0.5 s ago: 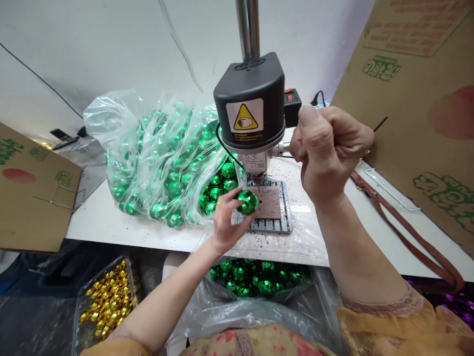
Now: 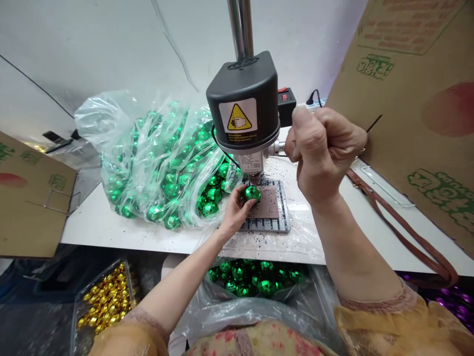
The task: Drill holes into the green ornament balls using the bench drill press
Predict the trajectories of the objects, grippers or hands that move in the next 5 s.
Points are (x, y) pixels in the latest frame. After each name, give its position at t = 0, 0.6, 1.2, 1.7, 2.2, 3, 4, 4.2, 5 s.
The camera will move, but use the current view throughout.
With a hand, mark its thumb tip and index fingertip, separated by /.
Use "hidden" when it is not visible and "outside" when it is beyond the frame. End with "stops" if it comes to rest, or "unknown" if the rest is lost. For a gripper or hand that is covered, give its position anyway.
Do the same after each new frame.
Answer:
green ornament ball: (252, 194) (256, 195) (259, 197) (258, 197) (259, 197) (254, 233) hidden hidden hidden
green ornament ball: hidden hidden hidden hidden hidden hidden (242, 204) (253, 199) (237, 207)
left hand: (255, 198)/(248, 185) (262, 199)/(253, 187) (265, 205)/(256, 190) (265, 205)/(256, 190) (265, 205)/(255, 190) (260, 239)/(256, 224) (235, 200)/(234, 188) (241, 197)/(245, 193) (243, 210)/(233, 199)
right hand: (294, 112)/(305, 155) (293, 116)/(304, 159) (293, 128)/(304, 172) (290, 159)/(308, 186) (287, 172)/(311, 195) (290, 112)/(305, 160) (295, 111)/(309, 158) stops

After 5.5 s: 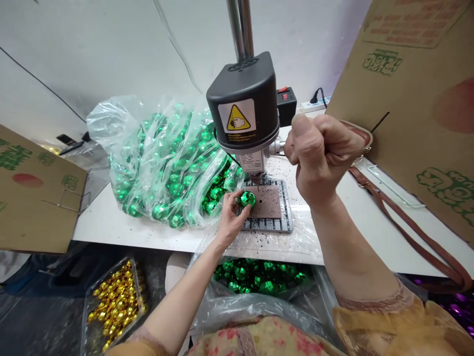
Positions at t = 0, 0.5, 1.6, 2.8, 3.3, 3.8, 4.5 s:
green ornament ball: (247, 201) (241, 194) (253, 197) (260, 197) stops
left hand: (251, 204)/(242, 191) (237, 192)/(235, 186) (258, 201)/(250, 188) (268, 203)/(258, 189) stops
right hand: (291, 121)/(305, 161) (294, 120)/(306, 158) (296, 125)/(307, 163) (296, 57)/(300, 126) (296, 140)/(307, 178) (290, 164)/(311, 190) (283, 180)/(307, 198)

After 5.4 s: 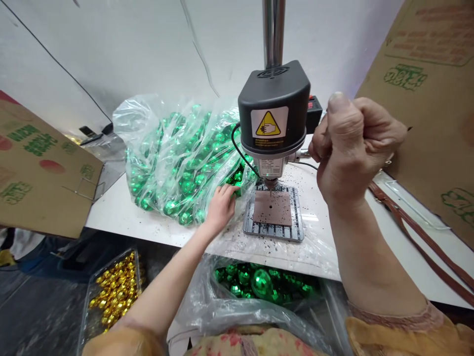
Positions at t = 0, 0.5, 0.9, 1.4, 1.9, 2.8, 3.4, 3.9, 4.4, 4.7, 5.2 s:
drill press feed lever: (305, 154) (307, 154) (308, 151) (313, 152) (315, 151) (313, 151) (314, 150) (311, 151) (310, 153) (309, 156) (310, 158)
green ornament ball: hidden hidden (228, 178) (262, 197) (259, 204) (267, 197) (272, 201) stops
left hand: (233, 196)/(241, 192) (236, 196)/(244, 183) (240, 182)/(230, 167) (264, 201)/(256, 190) (265, 209)/(260, 198) (272, 206)/(263, 191) (278, 209)/(268, 194) stops
right hand: (336, 95)/(333, 149) (340, 92)/(333, 147) (337, 97)/(330, 152) (339, 96)/(331, 154) (359, 65)/(335, 135) (347, 67)/(335, 134) (348, 66)/(334, 134) (337, 108)/(328, 160) (325, 156)/(334, 189) (318, 165)/(332, 196) (314, 180)/(330, 204)

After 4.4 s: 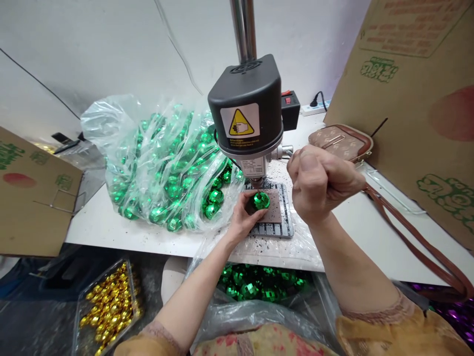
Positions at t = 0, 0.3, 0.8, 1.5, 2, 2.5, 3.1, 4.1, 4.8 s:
green ornament ball: (261, 201) (261, 201) (262, 201) (261, 245) hidden hidden hidden hidden hidden
green ornament ball: hidden hidden hidden hidden hidden (247, 203) (254, 198) (261, 200) (260, 201)
left hand: (269, 208)/(258, 193) (269, 208)/(258, 193) (268, 209)/(258, 193) (272, 257)/(263, 236) (211, 214)/(223, 209) (244, 202)/(239, 192) (255, 200)/(250, 188) (267, 207)/(259, 192) (267, 208)/(259, 193)
right hand: (301, 156)/(314, 188) (295, 164)/(313, 194) (294, 180)/(312, 203) (299, 101)/(313, 152) (302, 105)/(311, 154) (308, 111)/(303, 154) (302, 97)/(309, 154) (303, 146)/(310, 185) (294, 171)/(313, 199)

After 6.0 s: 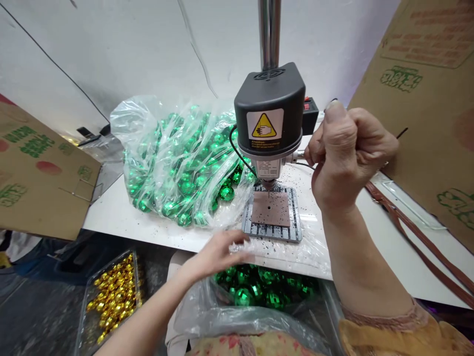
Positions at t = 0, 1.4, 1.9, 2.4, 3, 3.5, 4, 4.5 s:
green ornament ball: hidden (257, 199) (264, 198) (267, 198) (270, 202) stops
left hand: (249, 250)/(248, 242) (260, 198)/(254, 189) (269, 205)/(262, 191) (269, 201)/(263, 190) (275, 211)/(267, 195) stops
right hand: (330, 105)/(333, 155) (333, 118)/(329, 160) (315, 129)/(319, 161) (333, 119)/(333, 163) (299, 138)/(312, 163) (329, 151)/(326, 187) (320, 163)/(334, 194) (312, 173)/(330, 199)

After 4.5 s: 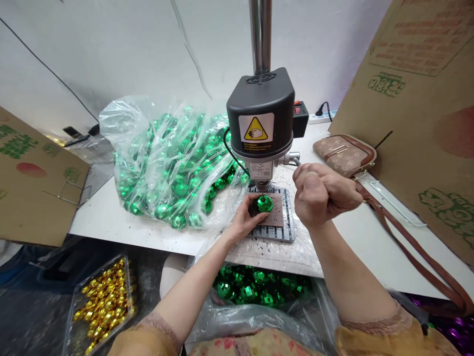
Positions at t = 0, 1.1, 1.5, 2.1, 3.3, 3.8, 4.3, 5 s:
green ornament ball: (264, 204) (256, 215) hidden hidden hidden hidden hidden hidden
left hand: (270, 213)/(262, 196) (264, 223)/(254, 208) (232, 222)/(234, 220) (225, 185)/(227, 178) (267, 207)/(261, 191) (262, 206)/(255, 191) (269, 211)/(264, 195) (269, 211)/(262, 194)
right hand: (302, 175)/(320, 200) (318, 105)/(317, 156) (319, 112)/(318, 158) (319, 115)/(318, 158) (322, 111)/(317, 157) (325, 98)/(320, 150) (324, 76)/(314, 133) (311, 163)/(318, 194)

